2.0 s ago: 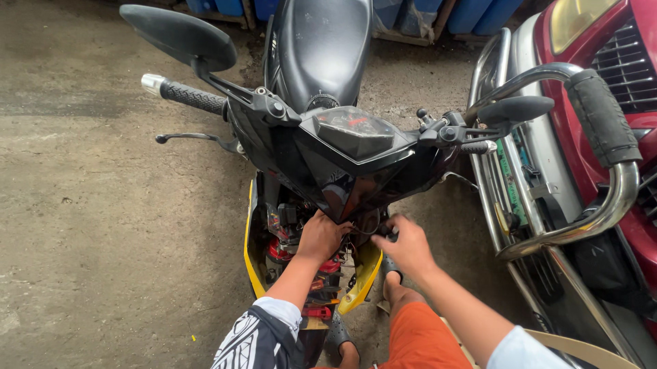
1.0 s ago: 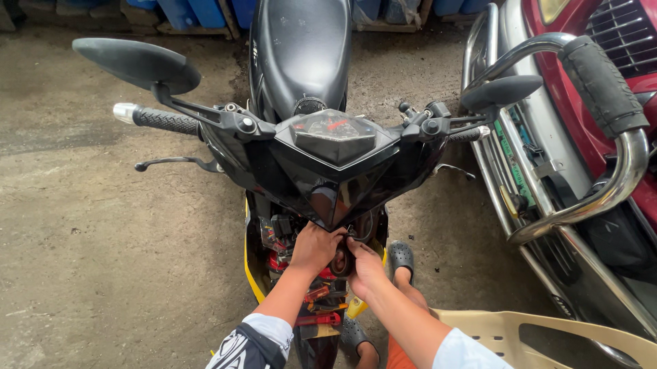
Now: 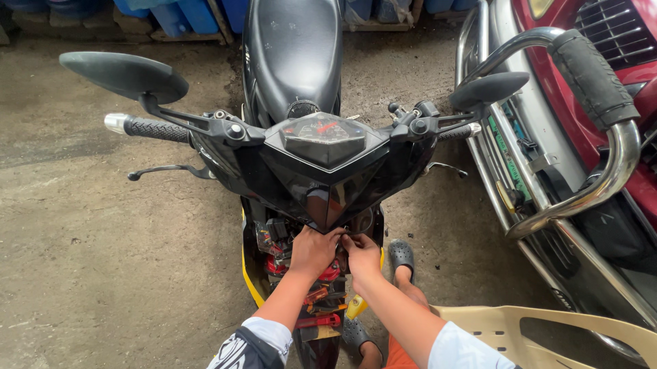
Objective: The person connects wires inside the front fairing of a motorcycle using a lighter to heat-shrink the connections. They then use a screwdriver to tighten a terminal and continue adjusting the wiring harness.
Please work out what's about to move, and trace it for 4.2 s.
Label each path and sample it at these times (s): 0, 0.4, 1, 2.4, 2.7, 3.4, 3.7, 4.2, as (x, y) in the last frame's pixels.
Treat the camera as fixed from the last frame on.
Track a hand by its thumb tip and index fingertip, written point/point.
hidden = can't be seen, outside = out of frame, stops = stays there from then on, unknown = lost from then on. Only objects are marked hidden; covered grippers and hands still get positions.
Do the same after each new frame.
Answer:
black electrical tape roll: (340, 256) (333, 251) (334, 253) (325, 240) (321, 242) (323, 248) (324, 250) (325, 254)
bundle of yellow and coloured wires: (344, 234) (343, 234) (342, 235) (330, 232) (328, 235) (329, 242) (334, 241) (336, 237)
left hand: (337, 236)/(341, 231) (337, 236)/(337, 228) (339, 234)/(337, 229) (327, 238)/(325, 233) (322, 240)/(323, 233) (319, 226)/(316, 217) (337, 226)/(327, 213) (330, 234)/(326, 221)
right hand: (345, 235)/(343, 239) (344, 238)/(340, 243) (339, 243)/(336, 246) (336, 230)/(334, 226) (336, 230)/(339, 226) (335, 236)/(337, 231) (338, 237)/(339, 232) (340, 235)/(342, 228)

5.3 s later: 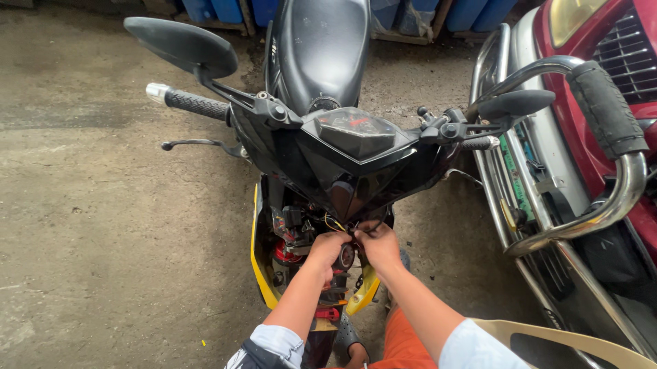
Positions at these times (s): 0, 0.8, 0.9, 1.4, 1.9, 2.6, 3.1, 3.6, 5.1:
black electrical tape roll: (347, 255) (345, 247) (344, 246) (348, 244) (353, 254) (354, 250) (350, 246) (346, 243) (360, 235)
left hand: (348, 235)/(352, 238) (340, 237)/(340, 236) (338, 235)/(339, 231) (340, 234)/(340, 230) (350, 232)/(354, 233) (349, 231)/(347, 234) (340, 228)/(338, 232) (339, 227)/(342, 228) (345, 232)/(349, 232)
right hand: (356, 231)/(357, 227) (344, 234)/(343, 238) (344, 230)/(346, 235) (350, 231)/(351, 229) (352, 226)/(358, 235) (354, 226)/(355, 229) (349, 224)/(352, 228) (348, 223)/(347, 225) (356, 222)/(351, 216)

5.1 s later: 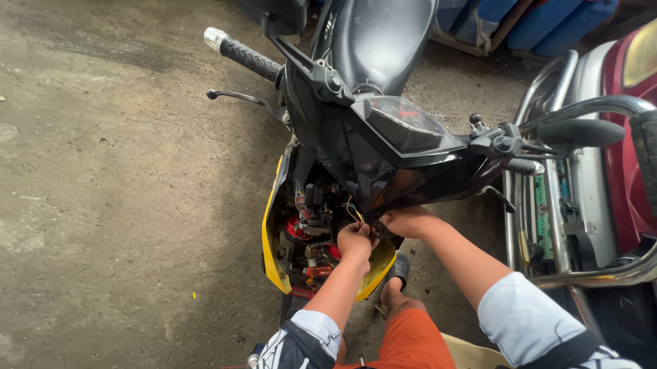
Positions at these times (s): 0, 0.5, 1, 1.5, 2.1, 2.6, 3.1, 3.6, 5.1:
black electrical tape roll: (381, 230) (378, 220) hidden hidden (377, 234) (366, 239) (336, 213) (315, 226) (392, 236)
left hand: (366, 224)/(370, 224) (368, 223)/(373, 226) (366, 229)/(371, 232) (366, 234)/(372, 233) (366, 232)/(370, 229) (366, 241)/(367, 238) (355, 240)/(359, 232) (357, 241)/(362, 234) (366, 234)/(368, 230)
right hand: (381, 216)/(376, 209) (375, 223)/(375, 224) (378, 221)/(380, 217) (380, 222)/(382, 225) (371, 221)/(369, 230) (365, 246)/(366, 231) (352, 240)/(344, 230) (332, 251)/(326, 241) (405, 231)/(401, 226)

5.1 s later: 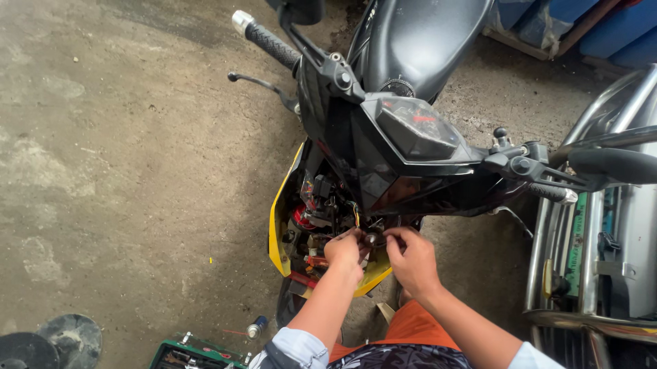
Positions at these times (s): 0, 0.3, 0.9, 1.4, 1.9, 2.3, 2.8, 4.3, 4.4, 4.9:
black electrical tape roll: (374, 240) (370, 239) (363, 231) (363, 235) (362, 235) (365, 238) (365, 227) (312, 220) (311, 220) (333, 228)
bundle of yellow and coloured wires: (357, 218) (357, 216) (356, 217) (355, 215) (354, 215) (356, 216) (357, 217) (354, 204) (354, 203) (353, 212)
left hand: (357, 233)/(359, 229) (355, 230)/(361, 231) (348, 233)/(353, 230) (354, 223)/(357, 230) (352, 223)/(362, 231) (354, 224)/(360, 231) (356, 232)/(362, 231) (346, 233)/(351, 225) (339, 233)/(346, 225) (352, 228)/(356, 228)
right hand: (388, 237)/(386, 232) (380, 235)/(374, 227) (368, 237)/(360, 222) (365, 234)/(366, 225) (363, 234)/(359, 220) (373, 231)/(368, 229) (374, 228)/(375, 221) (334, 236)/(324, 225) (332, 237)/(322, 223) (366, 233)/(367, 226)

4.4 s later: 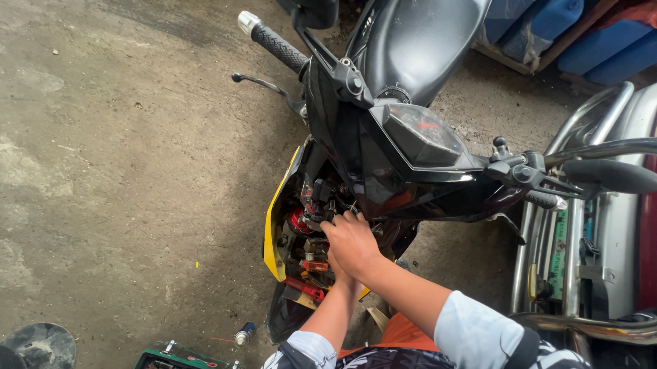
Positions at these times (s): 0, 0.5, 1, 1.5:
black electrical tape roll: (315, 224) (339, 233) stops
left hand: (340, 238)/(347, 230) (354, 233)/(358, 233) (353, 232)/(360, 231) (356, 226)/(361, 235)
right hand: (336, 241)/(326, 228) (371, 238)/(372, 231) (358, 224)/(359, 230) (361, 231)/(363, 238)

